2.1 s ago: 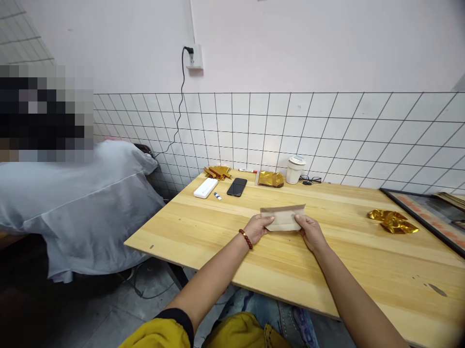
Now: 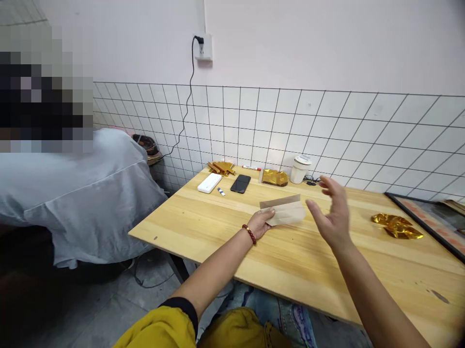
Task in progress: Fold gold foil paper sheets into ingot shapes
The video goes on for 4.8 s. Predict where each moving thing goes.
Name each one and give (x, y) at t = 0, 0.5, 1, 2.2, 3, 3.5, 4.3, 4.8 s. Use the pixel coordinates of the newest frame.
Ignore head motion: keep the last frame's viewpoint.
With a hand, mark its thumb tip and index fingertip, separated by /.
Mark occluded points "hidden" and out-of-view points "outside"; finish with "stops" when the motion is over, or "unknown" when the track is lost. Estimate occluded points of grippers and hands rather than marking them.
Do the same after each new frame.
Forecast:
gold foil paper sheet with tan backing: (283, 211) (285, 218) (285, 218) (273, 216) (271, 213) (271, 214) (289, 212) (285, 216)
left hand: (276, 212)/(276, 209) (279, 215)/(278, 213) (275, 212)/(271, 213) (265, 204)/(267, 204) (267, 203)/(266, 205) (270, 205)/(269, 208) (288, 226)/(283, 226) (276, 210)/(275, 209)
right hand: (302, 203)/(319, 182) (292, 217)/(291, 216) (294, 220)/(297, 219) (285, 226)/(280, 218) (289, 219)/(284, 221) (284, 225)/(280, 219) (290, 218)/(289, 221) (286, 223)/(285, 220)

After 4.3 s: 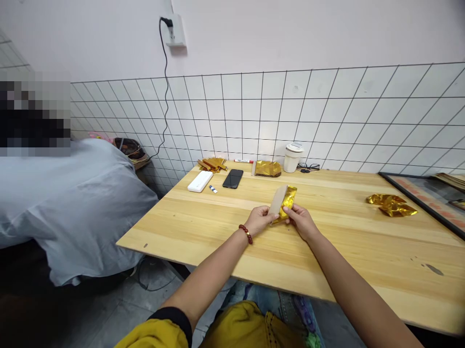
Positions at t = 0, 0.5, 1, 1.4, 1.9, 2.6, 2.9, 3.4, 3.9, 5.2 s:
gold foil paper sheet with tan backing: (283, 203) (278, 207) (274, 204) (276, 205) (274, 204) (272, 205) (274, 207) (279, 207) stops
left hand: (283, 217)/(278, 217) (269, 202)/(268, 201) (262, 197)/(264, 197) (266, 198)/(268, 199) (265, 198)/(266, 198) (266, 199)/(268, 199) (270, 201)/(274, 202) (277, 206)/(278, 208) (279, 210)/(280, 205) (282, 212)/(281, 207)

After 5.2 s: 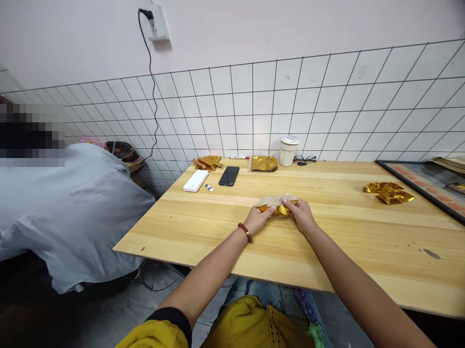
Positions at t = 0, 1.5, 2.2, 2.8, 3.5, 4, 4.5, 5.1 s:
left hand: (279, 207)/(277, 202) (280, 209)/(279, 204) (281, 210)/(279, 206) (272, 200)/(273, 202) (256, 189)/(262, 193) (272, 202)/(270, 201) (265, 195)/(266, 200) (273, 201)/(271, 205)
right hand: (282, 200)/(280, 202) (281, 200)/(280, 204) (281, 200)/(280, 203) (279, 202)/(281, 208) (280, 201)/(279, 207) (287, 196)/(289, 196) (288, 195)/(289, 203) (282, 201)/(281, 208)

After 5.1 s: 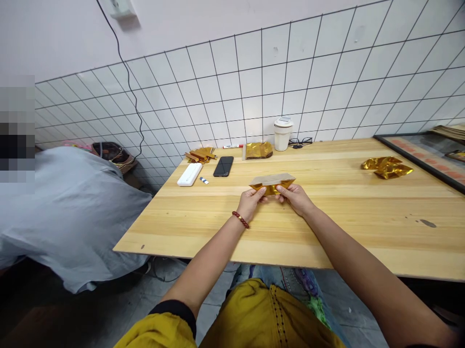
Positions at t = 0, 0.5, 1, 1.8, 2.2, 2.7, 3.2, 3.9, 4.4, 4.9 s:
left hand: (267, 188)/(267, 192) (261, 184)/(263, 191) (266, 187)/(266, 193) (270, 191)/(269, 193) (272, 191)/(269, 191) (262, 184)/(265, 188) (269, 190)/(266, 189) (273, 193)/(270, 190) (276, 196)/(274, 192) (276, 197)/(275, 192)

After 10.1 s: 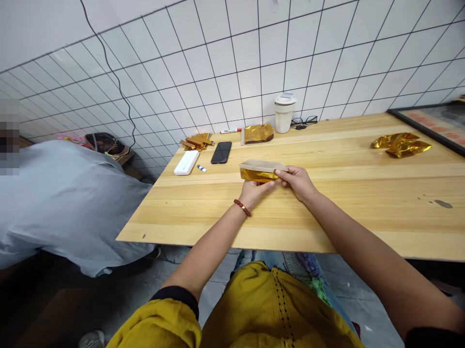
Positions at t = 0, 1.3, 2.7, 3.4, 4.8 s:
right hand: (275, 172)/(277, 176) (272, 175)/(275, 179) (270, 177)/(273, 184) stops

